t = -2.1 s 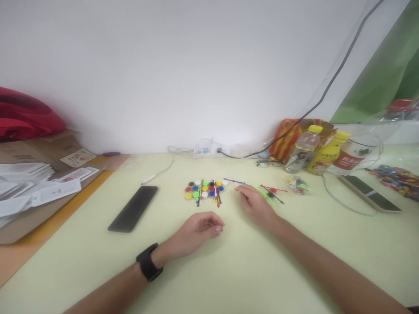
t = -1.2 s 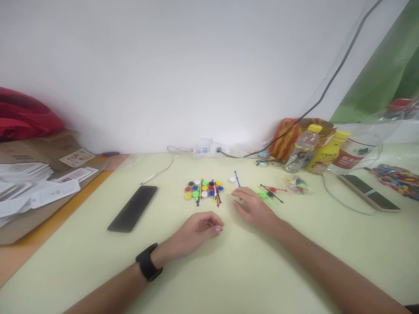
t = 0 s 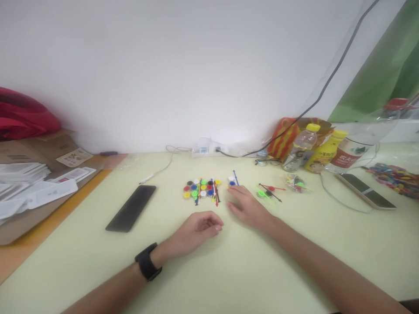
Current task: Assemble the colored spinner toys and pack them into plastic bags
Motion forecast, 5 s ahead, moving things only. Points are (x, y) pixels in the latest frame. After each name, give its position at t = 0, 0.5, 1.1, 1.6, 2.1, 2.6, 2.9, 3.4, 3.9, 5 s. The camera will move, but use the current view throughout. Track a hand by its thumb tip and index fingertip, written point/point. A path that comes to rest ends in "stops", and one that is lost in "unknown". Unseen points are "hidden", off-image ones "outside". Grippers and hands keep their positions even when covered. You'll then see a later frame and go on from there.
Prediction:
yellow spinner disc: (218, 182) (218, 182) (218, 182) (225, 195) (230, 197) (222, 205) (224, 206) (216, 209) (217, 205) (222, 202)
yellow spinner arrow: hidden hidden hidden (233, 198) (226, 203) (225, 210) (225, 211) (217, 214) (218, 214) (225, 210)
left hand: (223, 228)/(222, 231) (219, 225)/(223, 223) (225, 199)/(223, 198) (226, 199)/(226, 197) (232, 204)/(234, 202) (229, 213)/(232, 210) (229, 214)/(232, 212) (228, 213)/(231, 212) (228, 215)/(231, 215) (226, 208)/(228, 208)
right hand: (231, 204)/(225, 193) (234, 200)/(229, 197) (236, 198)/(231, 198) (246, 202)/(245, 208) (245, 206)/(240, 208) (239, 214)/(231, 216) (238, 213)/(231, 216) (234, 215)/(226, 216) (233, 216)/(225, 216) (234, 208)/(232, 210)

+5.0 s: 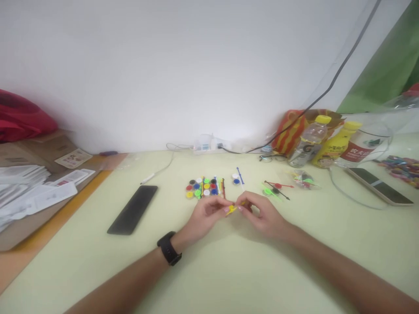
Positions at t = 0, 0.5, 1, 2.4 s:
left hand: (232, 209)/(234, 208) (232, 207)/(230, 201) (234, 209)/(232, 205) (239, 219)/(234, 211)
right hand: (241, 208)/(238, 211) (246, 200)/(243, 194) (237, 209)/(243, 209) (239, 210)/(240, 206)

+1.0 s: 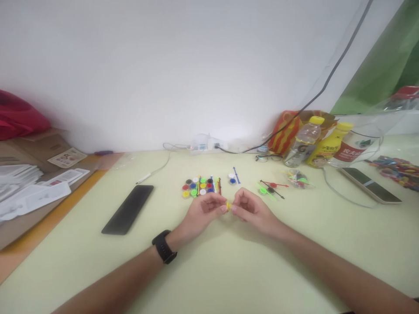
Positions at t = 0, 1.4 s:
left hand: (229, 208)/(227, 204) (233, 218)/(229, 211)

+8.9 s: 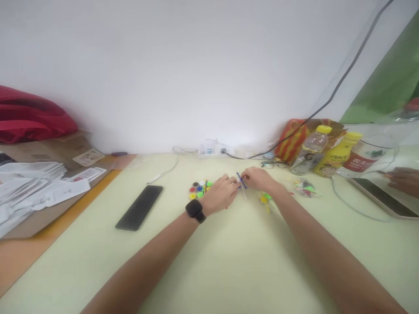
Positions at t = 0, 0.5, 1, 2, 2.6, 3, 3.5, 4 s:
blue spinner disc: (238, 189) (239, 191) (233, 213) (215, 200) (223, 209) (225, 213) stops
blue spinner arrow: (241, 180) (245, 181) (242, 174) (232, 195) (225, 211) (221, 215) stops
left hand: (238, 191)/(241, 190) (238, 194)/(241, 193) (239, 218)/(239, 215) (221, 205)/(220, 198) (230, 219)/(231, 206) (231, 219)/(235, 211) (230, 217)/(231, 210) (231, 217)/(230, 216)
right hand: (247, 180)/(242, 181) (248, 180)/(245, 182) (246, 181)/(245, 178) (239, 201)/(227, 195) (237, 210)/(223, 206) (235, 218)/(224, 211) (234, 218)/(237, 224) (234, 217)/(234, 222)

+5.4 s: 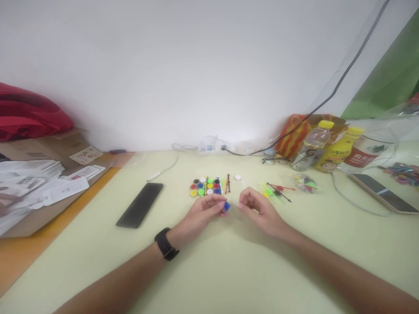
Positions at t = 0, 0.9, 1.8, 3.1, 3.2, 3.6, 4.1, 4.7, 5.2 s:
blue spinner disc: (227, 206) (226, 206) (229, 210) stops
blue spinner arrow: (227, 208) (224, 210) (232, 211) stops
left hand: (225, 205)/(227, 201) (225, 205)/(227, 202) (229, 209)/(229, 207) stops
right hand: (238, 204)/(242, 207) (253, 210)/(245, 195) (242, 220)/(241, 216) (242, 211)/(241, 186) (242, 211)/(239, 189) (237, 210)/(249, 218) (235, 214)/(238, 216) (241, 208)/(246, 180) (236, 213)/(240, 217)

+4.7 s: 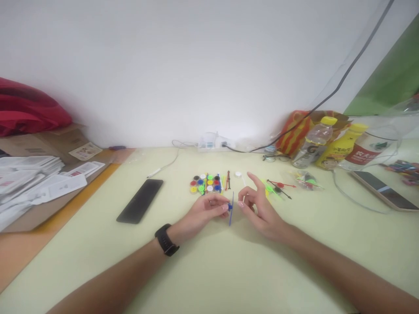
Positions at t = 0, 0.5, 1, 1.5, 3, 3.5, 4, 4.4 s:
blue spinner disc: (230, 207) (230, 207) (229, 206) (230, 207) (266, 185) (266, 185) (266, 185) hidden
blue spinner arrow: (232, 209) (232, 209) (231, 207) (232, 211) (266, 179) stops
white spinner arrow: (244, 182) (244, 182) (244, 182) (244, 182) hidden (250, 200) (245, 193) (251, 198)
left hand: (229, 207)/(230, 204) (229, 207)/(229, 204) (229, 207)/(230, 203) (229, 207)/(230, 204) (234, 212)/(232, 212) stops
right hand: (241, 205)/(247, 177) (236, 210)/(240, 214) (238, 209)/(231, 195) (233, 208)/(234, 204) (246, 200)/(238, 190) (252, 194)/(243, 196) (252, 193)/(239, 191) (252, 190)/(248, 193)

